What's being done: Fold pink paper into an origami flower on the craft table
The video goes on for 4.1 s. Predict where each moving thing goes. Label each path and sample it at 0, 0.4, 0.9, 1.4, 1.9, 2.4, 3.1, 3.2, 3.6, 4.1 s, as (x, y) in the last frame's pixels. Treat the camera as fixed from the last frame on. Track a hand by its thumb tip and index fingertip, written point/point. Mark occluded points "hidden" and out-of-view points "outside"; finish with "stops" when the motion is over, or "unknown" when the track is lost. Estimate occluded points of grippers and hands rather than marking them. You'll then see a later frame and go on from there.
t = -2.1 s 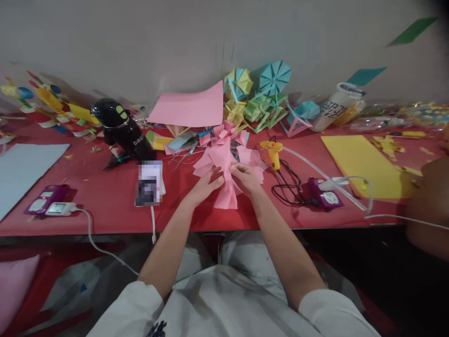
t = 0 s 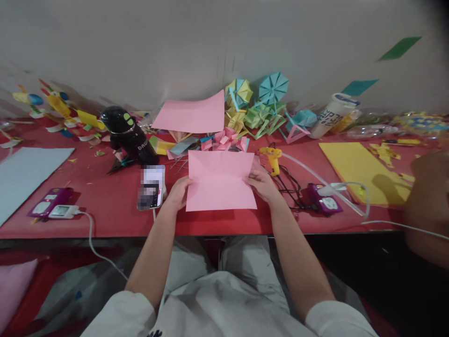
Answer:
creased pink paper sheet: (220, 181) (220, 182) (219, 181) (220, 182) (193, 155) (211, 175) (213, 179) stops
left hand: (196, 182)/(198, 178) (198, 183)/(200, 179) (198, 184)/(200, 178) (200, 184)/(200, 180) (186, 171)/(181, 164) (196, 180)/(192, 169) (187, 180)/(187, 170) (188, 181)/(187, 170) (190, 185)/(200, 178) (212, 186)/(213, 173)
right hand: (242, 180)/(242, 176) (241, 180)/(242, 178) (242, 180)/(240, 174) (240, 180)/(240, 177) (251, 170)/(251, 169) (252, 167)/(247, 169) (237, 174)/(238, 168) (235, 175)/(237, 167) (234, 176)/(235, 168) (232, 176)/(232, 169)

